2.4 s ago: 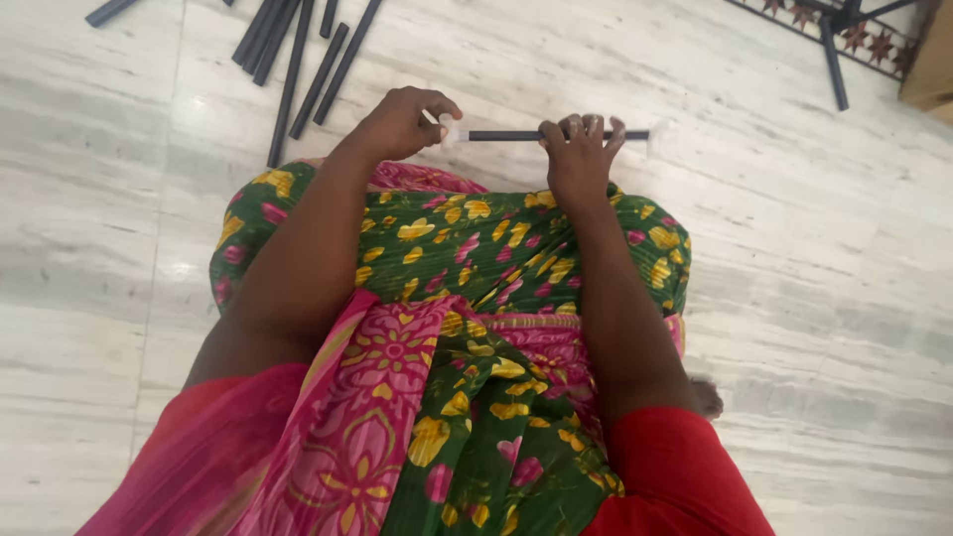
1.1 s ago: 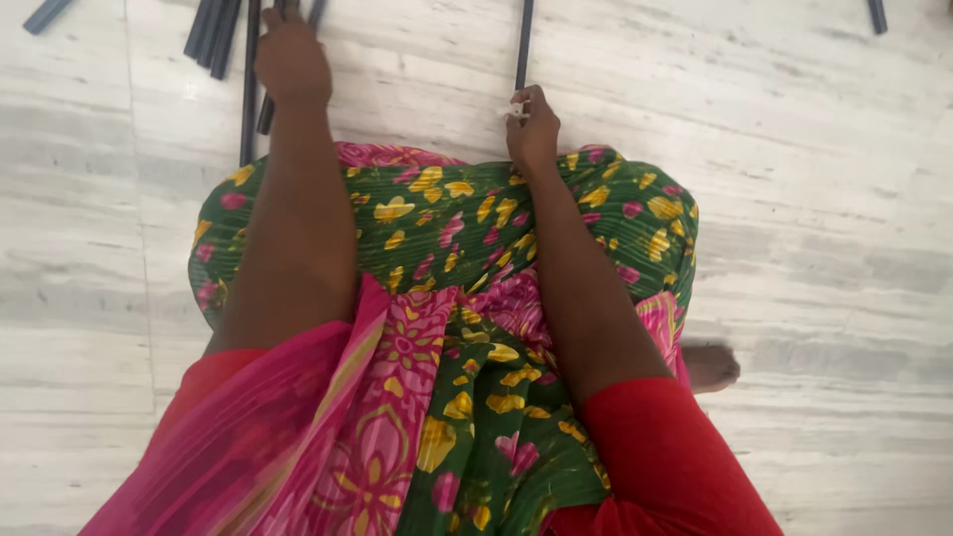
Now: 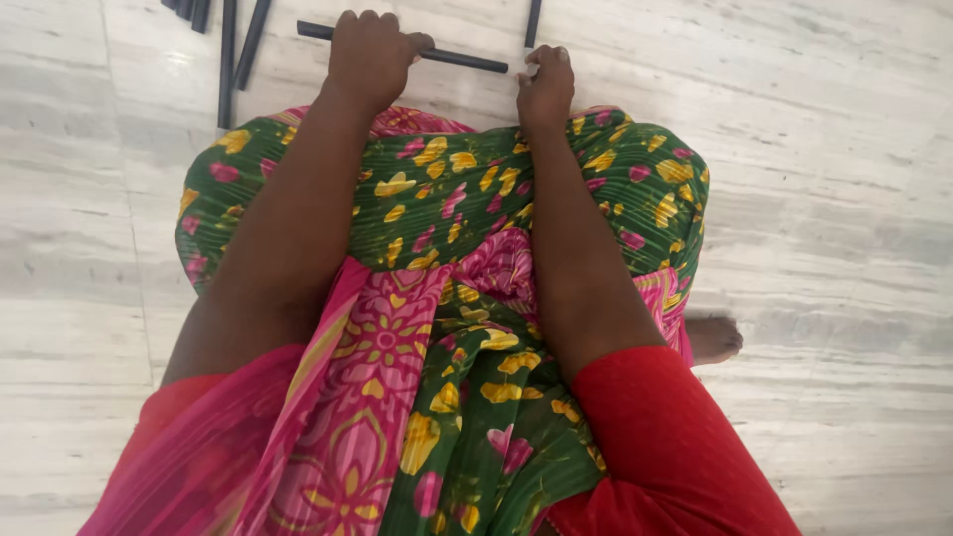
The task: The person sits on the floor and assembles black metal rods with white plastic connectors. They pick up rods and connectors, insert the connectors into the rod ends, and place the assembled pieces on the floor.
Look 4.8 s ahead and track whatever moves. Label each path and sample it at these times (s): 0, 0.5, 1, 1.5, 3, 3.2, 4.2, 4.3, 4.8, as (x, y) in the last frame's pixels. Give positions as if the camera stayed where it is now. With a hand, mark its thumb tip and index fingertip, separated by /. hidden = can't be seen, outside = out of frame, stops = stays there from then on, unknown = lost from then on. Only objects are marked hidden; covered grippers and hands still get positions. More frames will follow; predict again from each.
black rod with white connectors on both ends: (533, 21) (531, 18) (525, 10) (539, 1) outside outside outside outside outside
black metal rod: (402, 48) (400, 51) (405, 65) (404, 60) (468, 57) (457, 45) (637, 154) (629, 163) (599, 193)
left hand: (411, 51)/(425, 43) (413, 52)/(424, 44) (417, 72)/(430, 61) (419, 65)/(428, 56) (501, 64)/(505, 36) (499, 53)/(505, 19) (571, 176)/(600, 112) (567, 179)/(594, 117) (561, 177)/(588, 125)
right hand: (520, 74)/(533, 62) (523, 76)/(534, 62) (528, 75)/(534, 61) (516, 74)/(538, 64) outside outside outside/(747, 10) outside/(747, 11) outside/(721, 19)

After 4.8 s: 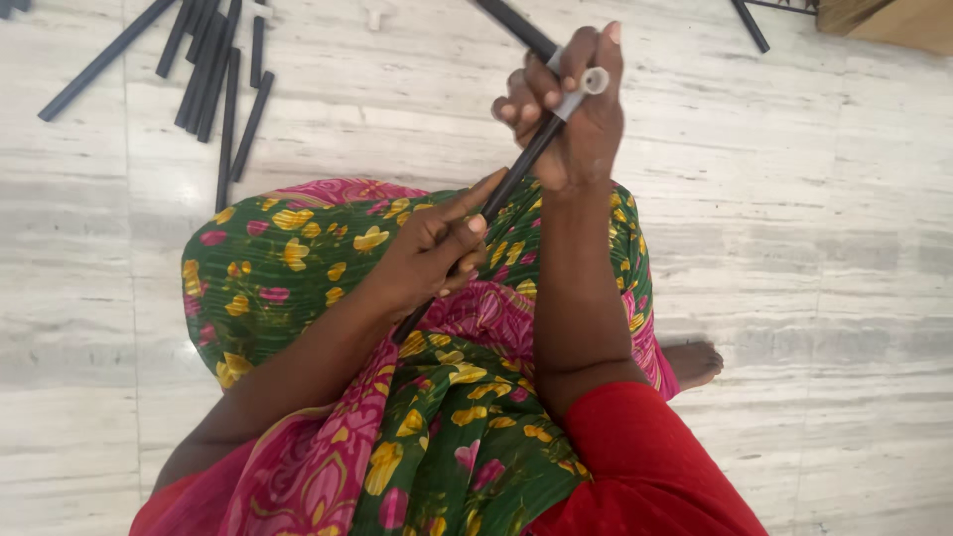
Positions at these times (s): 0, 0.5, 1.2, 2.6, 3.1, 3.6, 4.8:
black rod with white connectors on both ends: (514, 24) outside outside (411, 25) (417, 25) outside (420, 11)
black metal rod: (479, 223) (459, 140) (460, 107) (531, 159) (535, 146) (522, 147) (499, 113)
black metal rod: (252, 127) (252, 127) (252, 127) (252, 127) (252, 127) (252, 127) (268, 47)
left hand: (481, 223)/(500, 178) (473, 147)/(481, 93) (271, 34)/outside (292, 46)/outside (240, 30)/(243, 20) (206, 90)/(192, 78) (276, 53)/(266, 9)
right hand: (625, 32)/(575, 85) (623, 5)/(555, 50) (570, 19)/outside (607, 37)/(558, 66) (639, 20)/(576, 35) (596, 20)/(556, 16) outside

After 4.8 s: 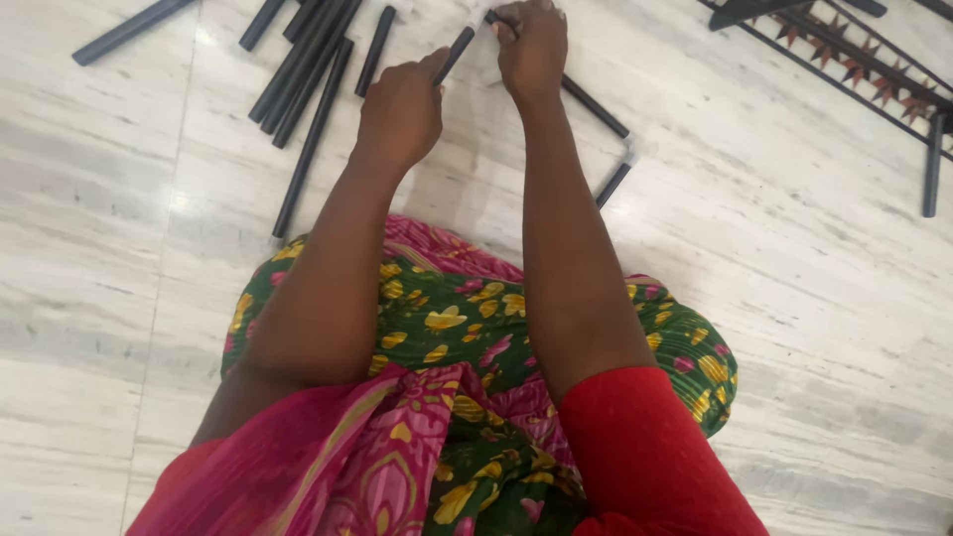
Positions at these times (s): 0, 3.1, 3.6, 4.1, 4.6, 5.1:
black rod with white connectors on both ends: (566, 83) hidden hidden hidden (574, 89) (572, 42)
black metal rod: (605, 194) hidden hidden (550, 236) (552, 234) (545, 252)
black metal rod: (432, 80) (204, 78) stops
black metal rod: (375, 51) (440, 61) (435, 74) (401, 79) (407, 87) (420, 85)
left hand: (439, 88)/(445, 49) (430, 89)/(424, 47) (424, 111)/(426, 61) (396, 112)/(402, 66) (403, 116)/(402, 74) (411, 108)/(420, 65)

